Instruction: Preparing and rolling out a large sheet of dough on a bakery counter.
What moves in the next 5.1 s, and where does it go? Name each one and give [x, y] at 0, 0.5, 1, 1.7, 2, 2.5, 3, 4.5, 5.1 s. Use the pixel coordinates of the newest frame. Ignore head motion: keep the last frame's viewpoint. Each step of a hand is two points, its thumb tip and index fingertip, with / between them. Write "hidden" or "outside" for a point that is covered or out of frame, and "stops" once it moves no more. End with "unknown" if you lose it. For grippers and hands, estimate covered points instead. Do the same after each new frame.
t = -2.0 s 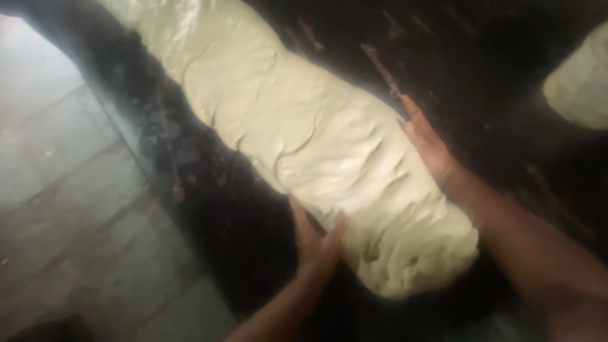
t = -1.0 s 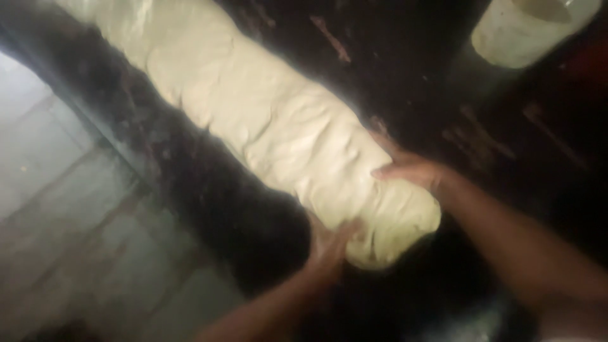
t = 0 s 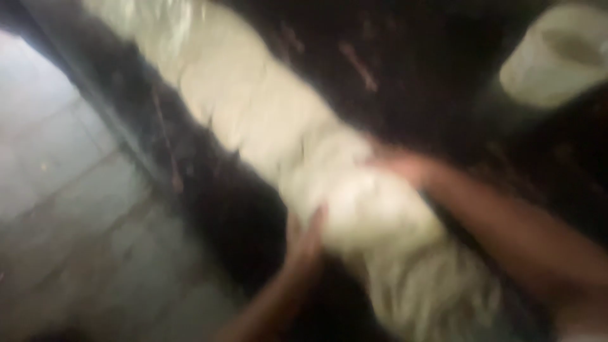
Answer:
long slab of pale dough: [261, 114] [262, 117] [246, 116] [242, 128] [236, 133] [234, 121] [149, 140] outside outside
left hand: [325, 211]/[311, 189] [336, 208]/[291, 196] [343, 200]/[327, 155] [392, 269]/[393, 214] [404, 311]/[417, 245] outside/[447, 290] [249, 293]/[251, 258] outside outside/[251, 5]
right hand: [362, 168]/[354, 139] [360, 143]/[363, 116] [342, 205]/[335, 161] [409, 247]/[395, 213] [430, 302]/[421, 255] [469, 310]/[463, 269] [406, 221]/[333, 138] [226, 61]/[250, 37] [222, 40]/[239, 61]

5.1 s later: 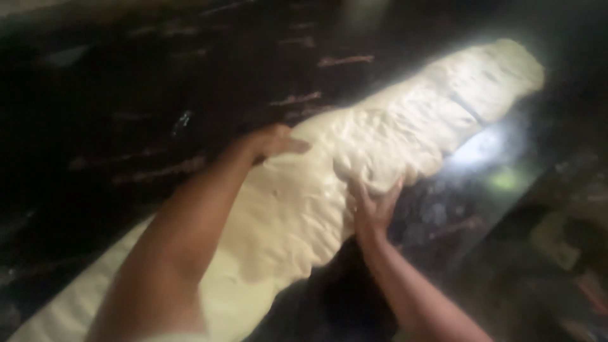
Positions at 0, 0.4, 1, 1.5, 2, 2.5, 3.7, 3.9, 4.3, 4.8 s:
long slab of pale dough: [318, 185] [305, 184] [267, 216] [213, 215] [201, 268] [161, 324] outside outside outside outside
left hand: [311, 149]/[306, 141] [299, 154]/[283, 150] [250, 194]/[251, 178] [193, 215]/[207, 188] [109, 241]/[123, 229] [67, 298]/[82, 254] outside outside outside outside
right hand: [359, 179]/[396, 167] [349, 191]/[378, 170] [295, 243]/[326, 211] [224, 249]/[264, 232] outside/[253, 317] outside/[158, 317] outside outside outside outside

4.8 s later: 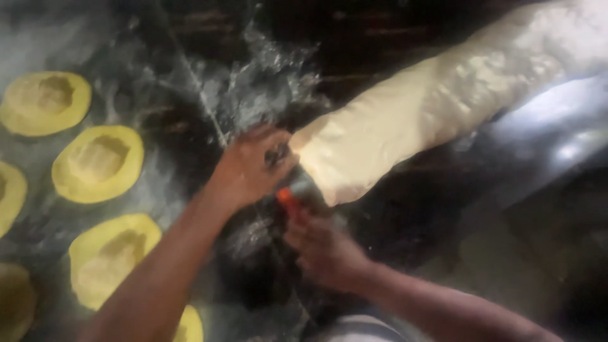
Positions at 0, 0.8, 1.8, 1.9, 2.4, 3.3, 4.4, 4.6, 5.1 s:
long slab of pale dough: [465, 85] [497, 70] [543, 34] [535, 53] [565, 57] outside outside outside outside
dough scraper with red handle: [299, 198] [268, 229] hidden hidden hidden hidden hidden hidden hidden
left hand: [295, 158]/[287, 137] [372, 120]/[366, 114] [497, 40]/[492, 33] [509, 21]/[496, 20] [578, 8]/[574, 6] outside outside outside outside
right hand: [300, 267]/[289, 235] [379, 128]/[377, 118] [501, 61]/[499, 44] [529, 47]/[515, 48] [607, 12]/[599, 15] outside outside outside outside

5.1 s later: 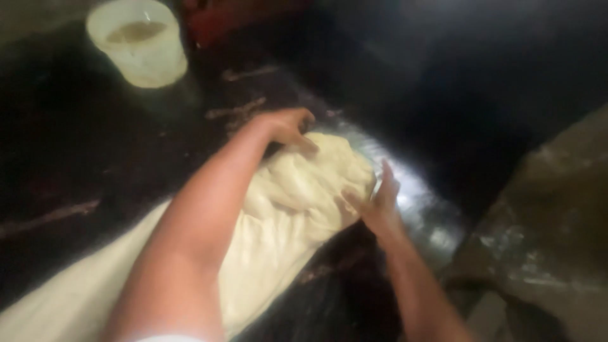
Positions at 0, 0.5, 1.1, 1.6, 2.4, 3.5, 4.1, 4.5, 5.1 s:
long slab of pale dough: [100, 285] [89, 299] [36, 322] [41, 306] [26, 325] [2, 311] outside outside outside
left hand: [312, 151]/[312, 123] [310, 146]/[312, 129] [266, 210]/[260, 174] [239, 198]/[227, 174] [240, 200]/[224, 167] [23, 242]/[0, 212] outside outside outside
right hand: [348, 189]/[384, 157] [342, 177]/[359, 144] [281, 180]/[277, 148] [248, 167]/[247, 143] [283, 153]/[287, 136] [164, 146]/[169, 122] [59, 236]/[71, 214] outside outside

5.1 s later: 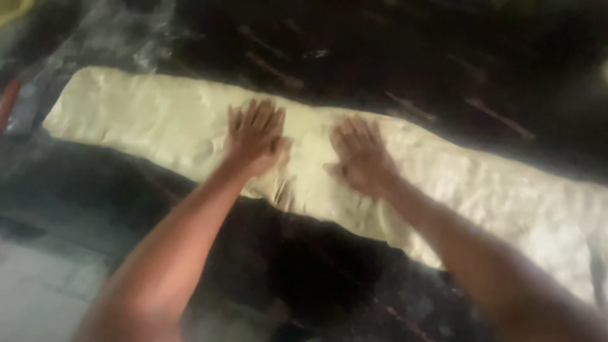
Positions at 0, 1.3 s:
long slab of pale dough: [351, 176] [268, 135]
left hand: [290, 137]/[279, 106] [150, 81]/[149, 61]
right hand: [334, 157]/[342, 114] [153, 92]/[165, 75]

